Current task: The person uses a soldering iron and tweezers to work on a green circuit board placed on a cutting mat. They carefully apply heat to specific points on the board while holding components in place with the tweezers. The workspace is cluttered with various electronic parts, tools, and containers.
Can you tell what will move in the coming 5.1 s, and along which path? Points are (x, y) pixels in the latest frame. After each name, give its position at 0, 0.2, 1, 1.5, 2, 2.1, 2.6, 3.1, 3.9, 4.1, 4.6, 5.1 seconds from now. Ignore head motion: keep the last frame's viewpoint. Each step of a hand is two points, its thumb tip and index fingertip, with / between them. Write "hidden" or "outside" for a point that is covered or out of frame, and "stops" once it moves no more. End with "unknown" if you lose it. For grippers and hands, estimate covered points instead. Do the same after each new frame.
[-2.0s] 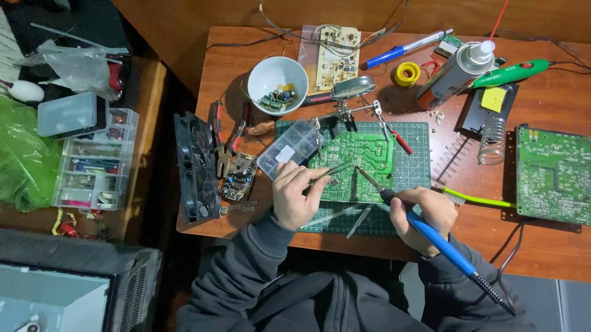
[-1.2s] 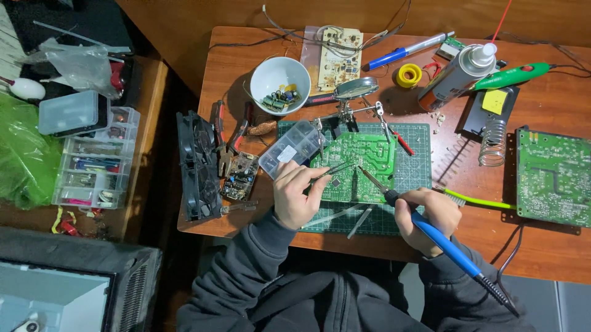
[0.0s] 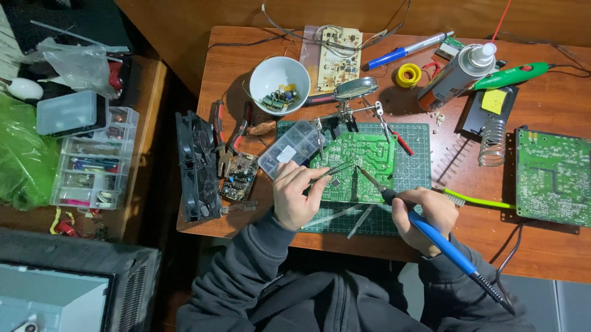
blue soldering iron: (431, 234) (431, 234) (440, 236) (445, 234) (443, 233) stops
right hand: (396, 198)/(393, 199) (395, 197)/(392, 200) (408, 198)/(404, 199) (411, 193)/(409, 197) (408, 193)/(404, 196) stops

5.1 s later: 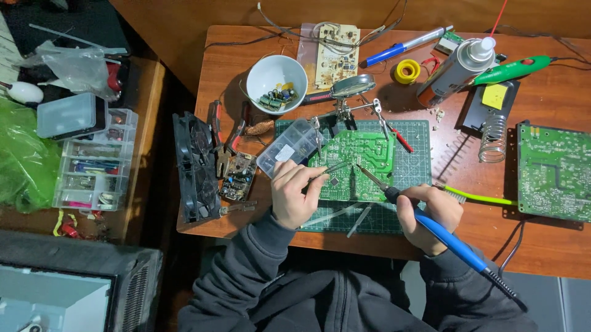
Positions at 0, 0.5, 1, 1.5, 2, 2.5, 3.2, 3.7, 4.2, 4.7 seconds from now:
right hand: (403, 194)/(399, 195) (402, 193)/(397, 195) (400, 192)/(396, 193) (396, 194)/(393, 194) (404, 193)/(400, 194) (391, 194)/(390, 194) (394, 196)/(392, 198) (399, 197)/(396, 198) stops

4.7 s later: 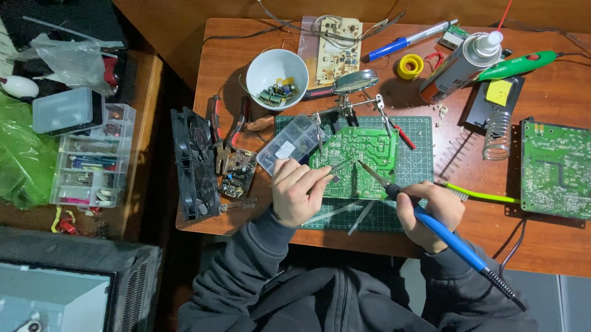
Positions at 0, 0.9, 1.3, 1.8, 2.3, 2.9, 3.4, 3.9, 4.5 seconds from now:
blue soldering iron: (439, 229) (436, 229) (433, 229) (442, 229) (439, 233) (430, 234) (427, 234) (425, 233) (430, 234)
right hand: (401, 191)/(397, 194) (399, 193)/(396, 194) (397, 193)/(394, 195) (404, 194)/(403, 194) (402, 197)/(399, 199) (392, 196)/(391, 199) (391, 197)/(390, 198) (390, 197)/(388, 197) (395, 196)/(393, 197)

